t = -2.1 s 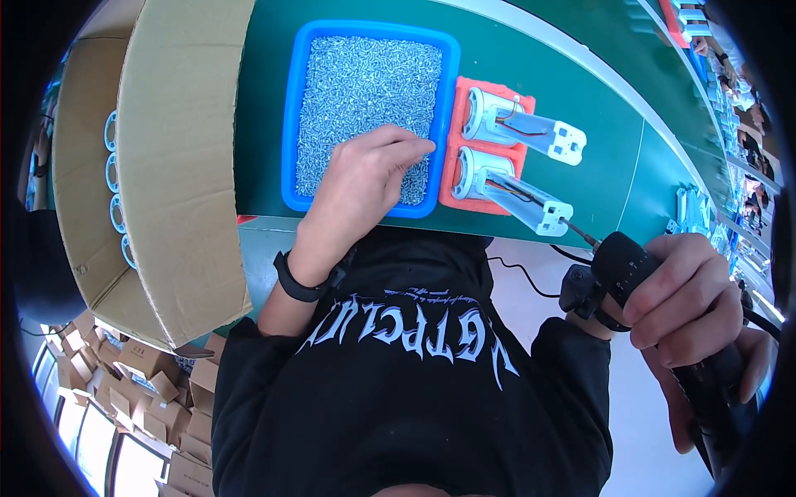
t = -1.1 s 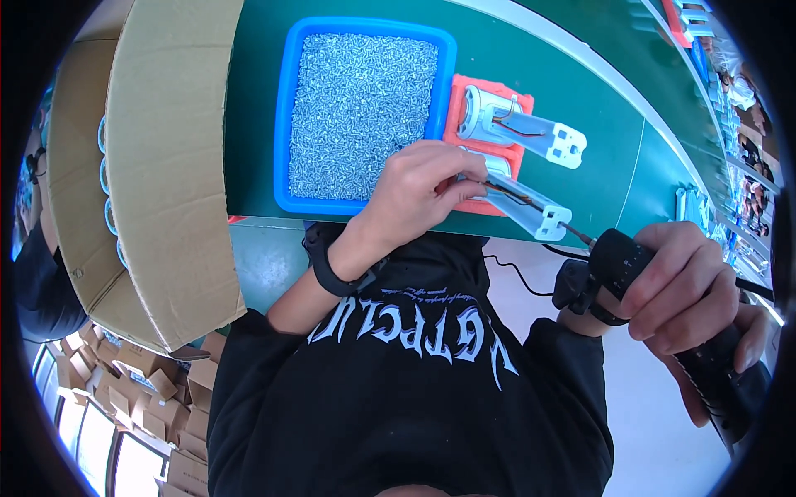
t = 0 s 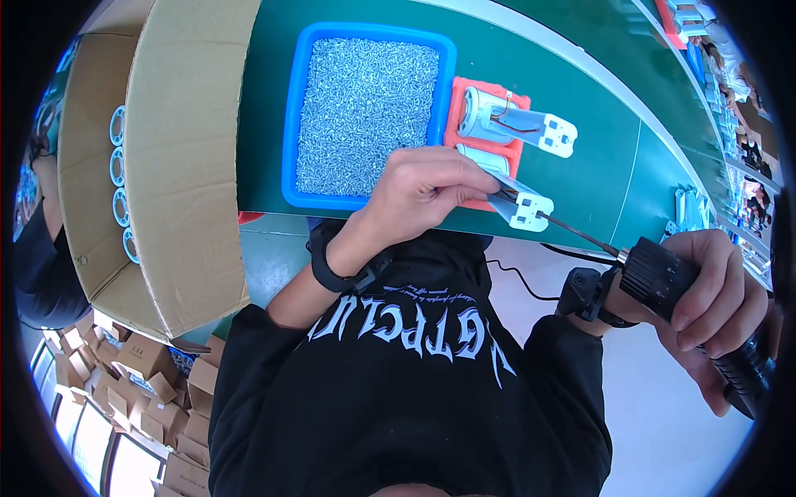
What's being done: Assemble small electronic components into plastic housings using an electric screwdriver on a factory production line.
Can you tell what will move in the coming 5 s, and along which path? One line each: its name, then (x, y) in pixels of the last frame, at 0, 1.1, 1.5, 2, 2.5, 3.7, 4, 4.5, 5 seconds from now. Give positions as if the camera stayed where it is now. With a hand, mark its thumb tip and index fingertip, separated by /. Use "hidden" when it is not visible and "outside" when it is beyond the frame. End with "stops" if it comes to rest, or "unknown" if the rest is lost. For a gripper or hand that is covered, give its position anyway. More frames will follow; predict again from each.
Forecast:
black electric screwdriver: (692, 311) (666, 297) (679, 268) (707, 299) (705, 297) (658, 308) (661, 304) (708, 331) (747, 310)
left hand: (478, 193)/(489, 185) (466, 166)/(473, 162) (472, 169)/(478, 160) (482, 188)/(490, 180) (480, 194)/(492, 183) (408, 157)/(405, 151) (455, 161)/(456, 154) (477, 165)/(485, 160) (503, 135)/(512, 123)
right hand: (705, 421)/(748, 371) (658, 437)/(739, 364) (682, 405)/(759, 293) (724, 404)/(735, 341) (727, 400)/(739, 343) (658, 442)/(732, 383) (665, 424)/(727, 369) (708, 429)/(743, 387) unknown

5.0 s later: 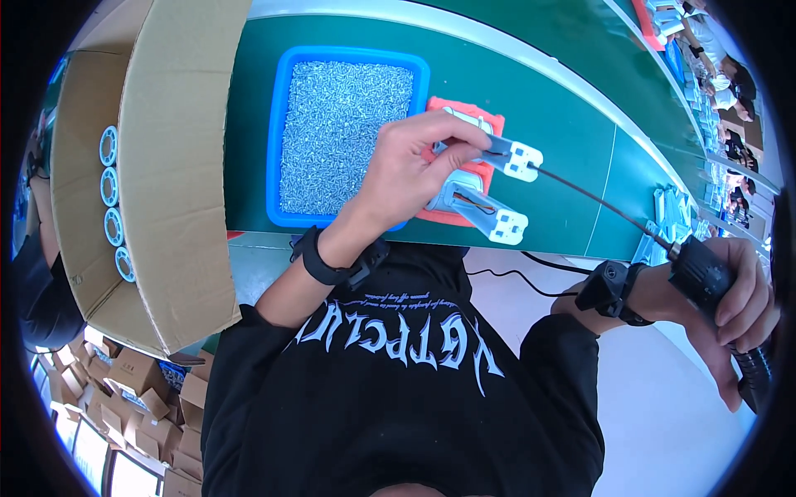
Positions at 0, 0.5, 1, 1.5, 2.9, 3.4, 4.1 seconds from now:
black electric screwdriver: (724, 304) (713, 253) (711, 246) (702, 233) (669, 217) (697, 224) (687, 226)
left hand: (474, 153)/(482, 142) (485, 154)/(496, 149) (489, 147)/(499, 141) (481, 144)/(500, 140) (461, 147)/(466, 138) (458, 147)/(464, 138) (462, 150)/(469, 143)

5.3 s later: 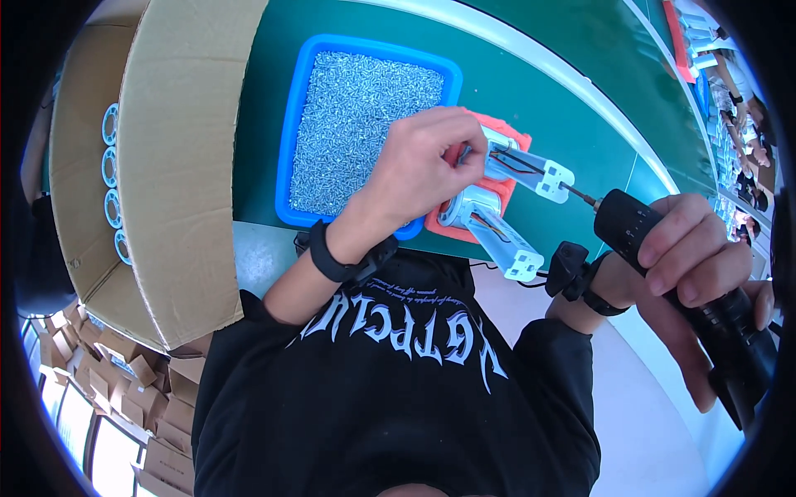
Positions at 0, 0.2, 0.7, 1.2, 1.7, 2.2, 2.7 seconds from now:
black electric screwdriver: (684, 276) (683, 266) (700, 277) (702, 285) (698, 296) (674, 299) (668, 304)
left hand: (473, 152)/(476, 142) (486, 151)/(489, 139) (485, 144)/(496, 135) (482, 166)/(499, 158) (491, 169)/(507, 160) (485, 180)/(500, 142) (480, 177)/(501, 144)
right hand: (670, 431)/(758, 325) (680, 415)/(758, 306) (703, 405)/(757, 322) (715, 398)/(753, 330) (708, 406)/(751, 343) (662, 432)/(733, 358) (661, 435)/(728, 365)

